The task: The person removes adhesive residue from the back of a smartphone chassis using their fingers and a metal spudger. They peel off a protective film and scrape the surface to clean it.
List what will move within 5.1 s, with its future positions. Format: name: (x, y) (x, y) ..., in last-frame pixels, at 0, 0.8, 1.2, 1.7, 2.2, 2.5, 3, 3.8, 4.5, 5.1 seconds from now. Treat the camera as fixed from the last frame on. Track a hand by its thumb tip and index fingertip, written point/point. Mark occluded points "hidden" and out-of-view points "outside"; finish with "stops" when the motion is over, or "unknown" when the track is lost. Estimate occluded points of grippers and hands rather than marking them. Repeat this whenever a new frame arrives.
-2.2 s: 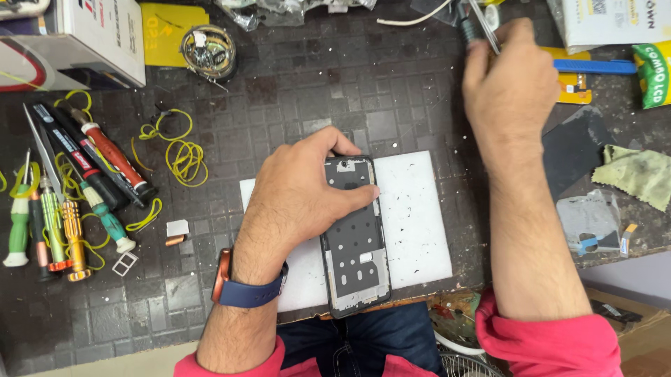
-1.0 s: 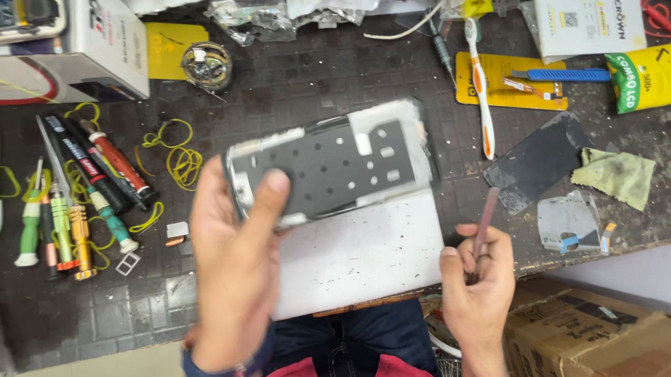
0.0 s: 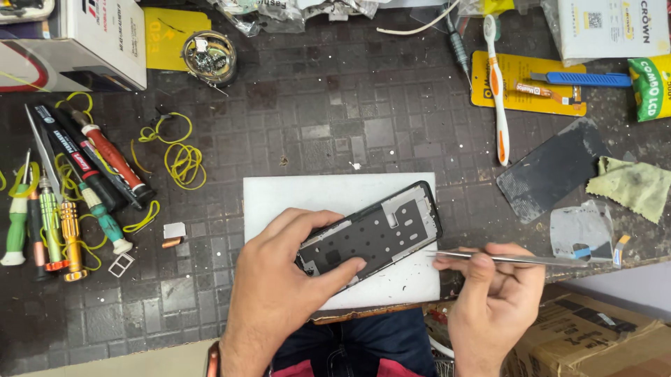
metal tweezers-style spudger: (506, 259) (519, 254) (445, 287) (465, 272) (457, 280) (449, 286) (548, 263) (518, 270) (514, 271) (513, 265)
white foam pad: (341, 243) (341, 243) (341, 243) (341, 267) (343, 266) (363, 253) stops
left hand: (356, 260)/(336, 217) (358, 263)/(341, 216) (355, 266)/(340, 218) (355, 264)/(344, 216) (350, 260)/(348, 219) (344, 257)/(347, 227) (349, 256)/(337, 232) (349, 254)/(336, 222) stops
right hand: (479, 250)/(493, 246) (501, 252)/(506, 248) (417, 301)/(433, 263) (437, 287)/(457, 267) (400, 307)/(427, 249) (424, 305)/(445, 259) (504, 277)/(525, 250) (482, 260)/(496, 256) (478, 257)/(496, 256) (471, 258)/(485, 255)

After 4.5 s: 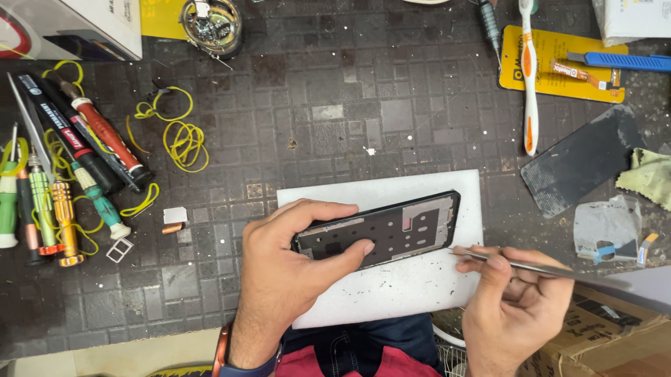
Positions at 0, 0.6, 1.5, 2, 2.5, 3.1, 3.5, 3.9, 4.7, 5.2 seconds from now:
metal tweezers-style spudger: (537, 268) (536, 262) (537, 270) (539, 271) (523, 259) (537, 279) (536, 270) (527, 262) (460, 284) (432, 290)
right hand: (499, 251)/(518, 250) (491, 252)/(505, 249) (488, 250)/(501, 252) (490, 250)/(504, 250) (473, 249)/(480, 248) (485, 255)/(500, 256) (480, 251)/(491, 253) (470, 249)/(475, 248) (453, 267)/(459, 245) (450, 281)/(441, 258)

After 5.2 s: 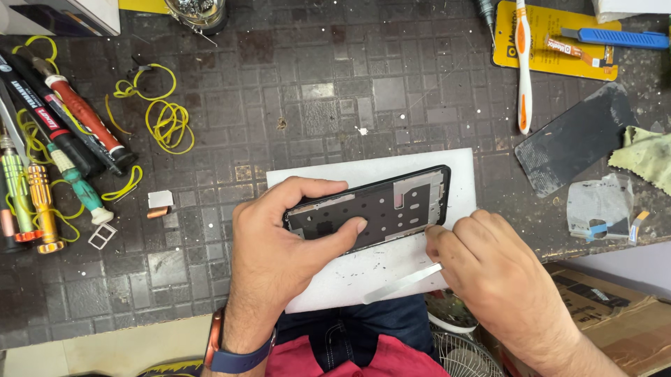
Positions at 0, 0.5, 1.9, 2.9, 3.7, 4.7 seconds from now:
metal tweezers-style spudger: (425, 273) (417, 263) (413, 256) (530, 255) (521, 239) (514, 235)
right hand: (442, 264)/(433, 241) (443, 261)/(437, 235) (435, 252)/(440, 243) (487, 242)/(503, 233) (489, 226)/(494, 226) (486, 222)/(481, 224)

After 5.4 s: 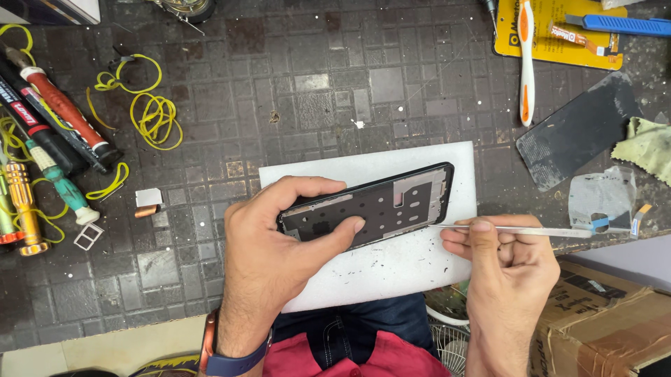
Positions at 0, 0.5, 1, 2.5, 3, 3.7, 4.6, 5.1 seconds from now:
metal tweezers-style spudger: (512, 229) (512, 227) (514, 229) (442, 256) (427, 237) (504, 229) (513, 238) (515, 237)
right hand: (481, 219)/(480, 221) (480, 216)/(479, 218) (484, 218)/(482, 220) (423, 237)/(429, 220) (431, 239)/(433, 219) (495, 221)/(479, 218) (484, 231)/(494, 222) (484, 230)/(493, 222)

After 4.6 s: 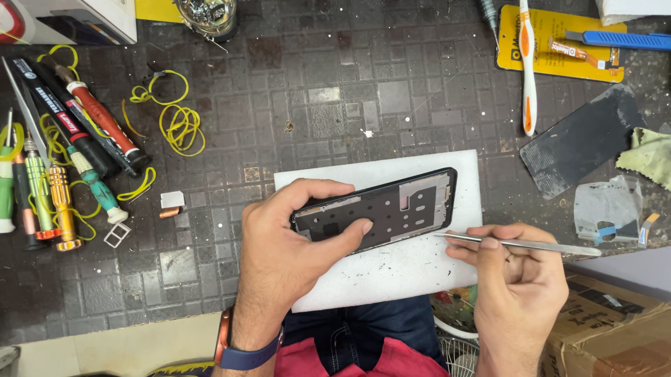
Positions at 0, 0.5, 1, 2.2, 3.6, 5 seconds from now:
metal tweezers-style spudger: (518, 243) (520, 242) (520, 238) (520, 234) (517, 236) (421, 240)
right hand: (489, 236)/(499, 227) (489, 235)/(499, 228) (488, 232)/(495, 224) (489, 229)/(493, 221) (485, 228)/(489, 224) (443, 239)/(438, 226)

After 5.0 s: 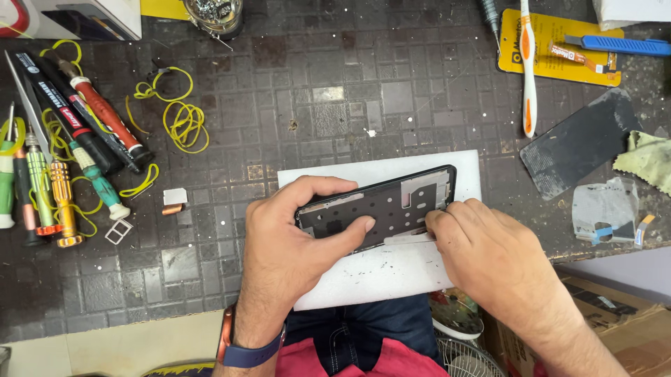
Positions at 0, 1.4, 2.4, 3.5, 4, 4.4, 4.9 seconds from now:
black smartphone chassis: (376, 212) (377, 210) (386, 219) (383, 217) (381, 219) (384, 259) (396, 233)
metal tweezers-style spudger: (421, 239) (542, 242) (517, 238) (508, 238) (548, 242) (508, 264) (460, 289)
white foam pad: (381, 229) (381, 229) (381, 229) (381, 229) (381, 229) (381, 229) (388, 197)
left hand: (366, 222)/(349, 187) (366, 221)/(348, 189) (371, 232)/(353, 205) (369, 229)/(351, 200) (368, 232)/(336, 178) (367, 267)/(360, 255) (373, 292)/(376, 254)
right hand: (444, 237)/(439, 225) (528, 237)/(525, 232) (501, 226)/(502, 228) (489, 227)/(491, 228) (545, 238)/(530, 233) (427, 263)/(463, 228) (441, 247)/(452, 243)

